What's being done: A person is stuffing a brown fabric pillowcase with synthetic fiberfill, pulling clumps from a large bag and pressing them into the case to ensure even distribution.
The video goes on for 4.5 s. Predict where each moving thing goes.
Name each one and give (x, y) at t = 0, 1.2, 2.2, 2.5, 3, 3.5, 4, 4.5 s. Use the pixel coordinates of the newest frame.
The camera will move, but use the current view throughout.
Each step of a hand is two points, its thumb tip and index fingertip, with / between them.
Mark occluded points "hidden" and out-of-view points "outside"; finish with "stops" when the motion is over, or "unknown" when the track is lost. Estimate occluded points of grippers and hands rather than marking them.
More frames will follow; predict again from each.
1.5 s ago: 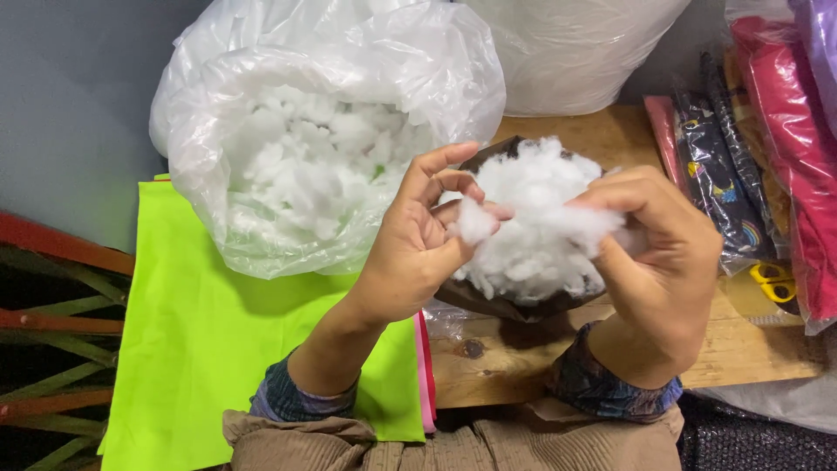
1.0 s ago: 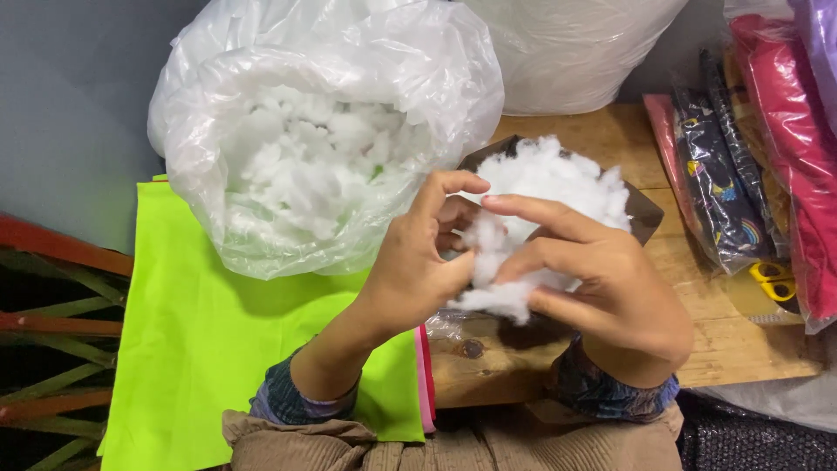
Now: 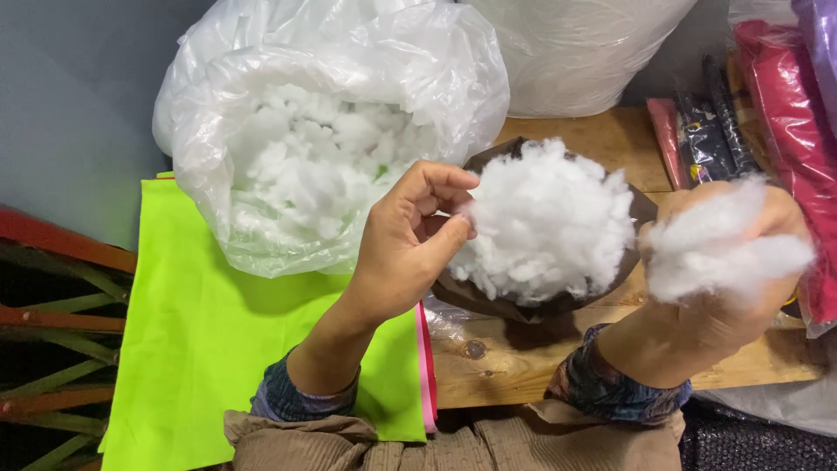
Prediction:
clump of white fiberfill: (717, 246) (619, 212) (610, 222) (552, 212) hidden hidden hidden hidden
left hand: (467, 217)/(473, 188) (455, 200)/(457, 183) (434, 185)/(456, 178) (522, 215)/(535, 194) (507, 226)/(507, 183) (500, 248)/(497, 210) (522, 247)/(519, 182) (291, 203)/(286, 162)
right hand: (673, 264)/(716, 237) (657, 237)/(680, 208) (651, 233)/(661, 221) (573, 210)/(595, 208) (517, 213)/(532, 172) (510, 240)/(520, 209) (539, 222)/(568, 166) (320, 234)/(299, 183)

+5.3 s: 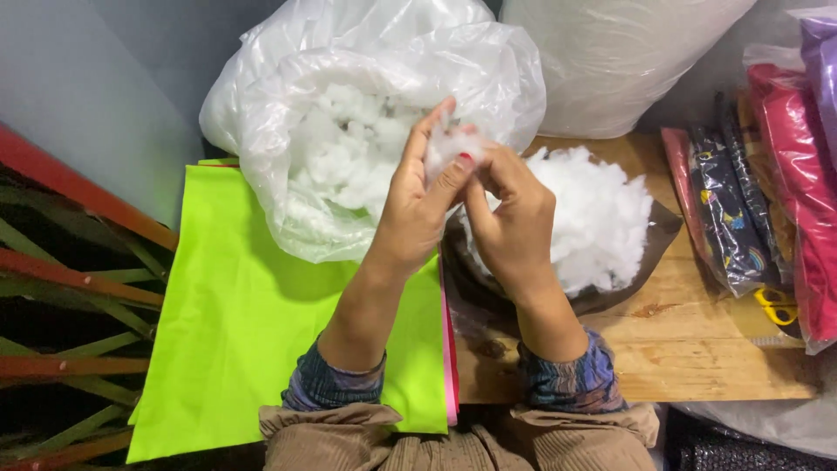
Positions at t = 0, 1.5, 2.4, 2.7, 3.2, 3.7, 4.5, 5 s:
clump of white fiberfill: (454, 148) (514, 192) (537, 222) (557, 205) (539, 216) (556, 211) (546, 219) (524, 202)
left hand: (468, 157)/(452, 102) (523, 202)/(522, 182) (546, 242)/(539, 225) (532, 225)/(527, 205) (546, 221)/(545, 208) (529, 208)/(528, 202) (537, 227)/(545, 189) (527, 204)/(527, 190)
right hand: (473, 169)/(459, 157) (609, 241)/(600, 236) (594, 224)/(609, 217) (688, 204)/(727, 211) (573, 228)/(575, 205) (631, 210)/(647, 208) (562, 228)/(568, 208) (667, 235)/(685, 234)

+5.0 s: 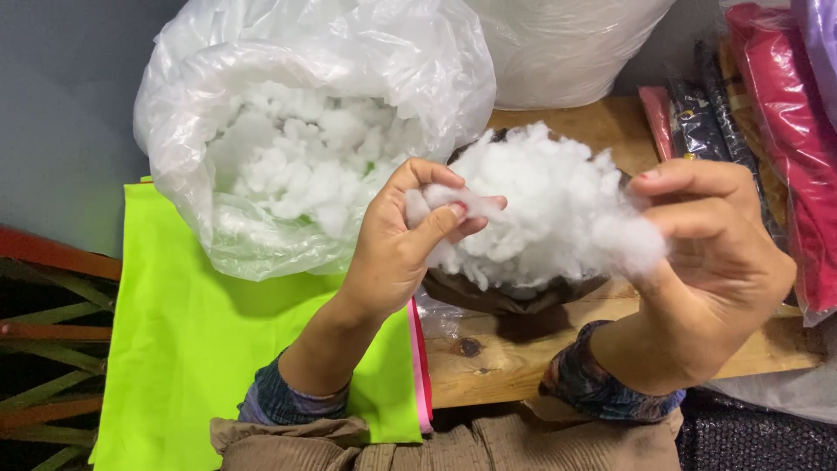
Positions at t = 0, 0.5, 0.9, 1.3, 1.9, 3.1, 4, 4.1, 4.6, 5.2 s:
clump of white fiberfill: (451, 205) (467, 214) (479, 237) (456, 246) (498, 194) (516, 245) hidden hidden hidden hidden
left hand: (460, 205)/(457, 189) (444, 210)/(460, 183) (448, 195)/(476, 155) (449, 249)/(482, 142) (478, 218)/(475, 180) (493, 250)/(501, 251) (512, 198)/(510, 148) (507, 220)/(507, 175) (485, 250)/(466, 207) (542, 181)/(528, 132)
right hand: (614, 233)/(636, 229) (525, 217)/(526, 215) (545, 258)/(550, 222) (479, 245)/(468, 220) (520, 221)/(528, 214) (522, 250)/(512, 227) (529, 188)/(535, 157) (522, 209)/(529, 174) (529, 230)/(546, 204) (610, 166)/(602, 117)

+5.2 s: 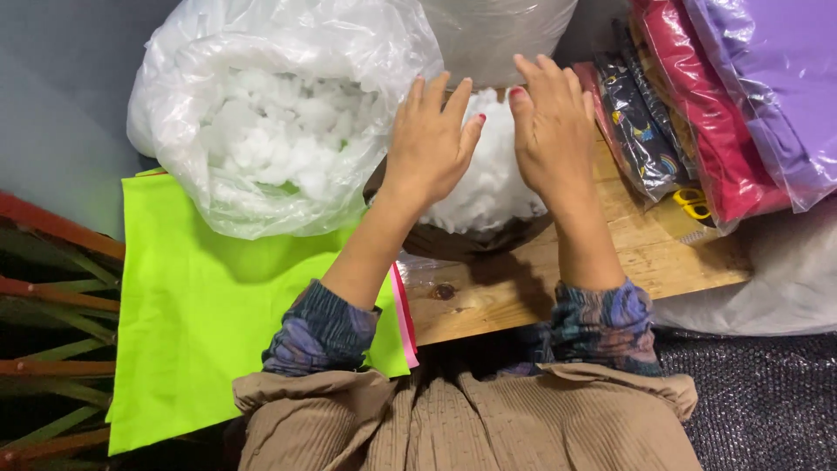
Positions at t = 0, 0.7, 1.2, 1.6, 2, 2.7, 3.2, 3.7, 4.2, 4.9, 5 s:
left hand: (479, 122)/(466, 87) (459, 179)/(455, 153) (439, 158)/(429, 123) (478, 152)/(464, 114) (473, 173)/(461, 146) (415, 134)/(412, 99) (392, 186)/(392, 154) (350, 173)/(356, 172) (522, 165)/(521, 111) (519, 186)/(516, 141) (460, 163)/(450, 117)
right hand: (519, 93)/(515, 64) (462, 168)/(464, 145) (487, 128)/(493, 93) (478, 149)/(480, 127) (473, 175)/(474, 147) (460, 140)/(480, 86) (416, 180)/(427, 144) (436, 177)/(446, 142) (564, 141)/(553, 105) (619, 140)/(610, 128) (601, 134)/(602, 111)

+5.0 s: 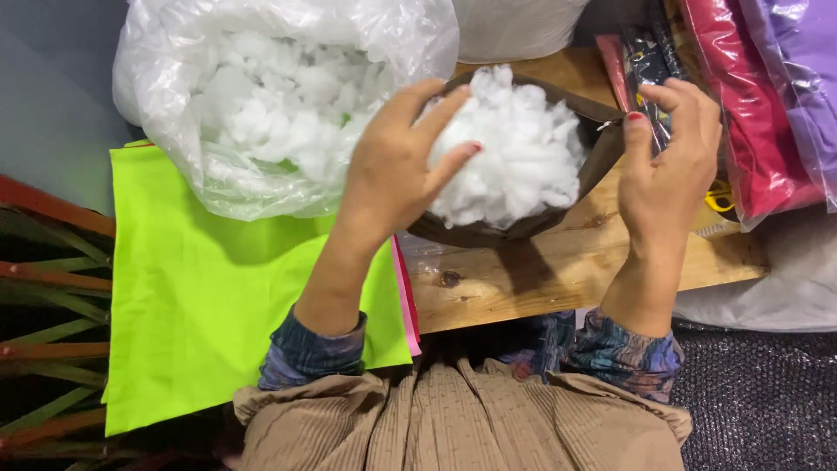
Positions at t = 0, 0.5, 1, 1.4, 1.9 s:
left hand: (473, 147)/(465, 96) (367, 162)/(369, 156) (371, 165)/(367, 145) (369, 182)/(383, 147) (332, 106)/(340, 102)
right hand: (634, 120)/(636, 94) (437, 164)/(440, 131) (626, 123)/(623, 80) (608, 135)/(604, 123) (707, 77)/(706, 69)

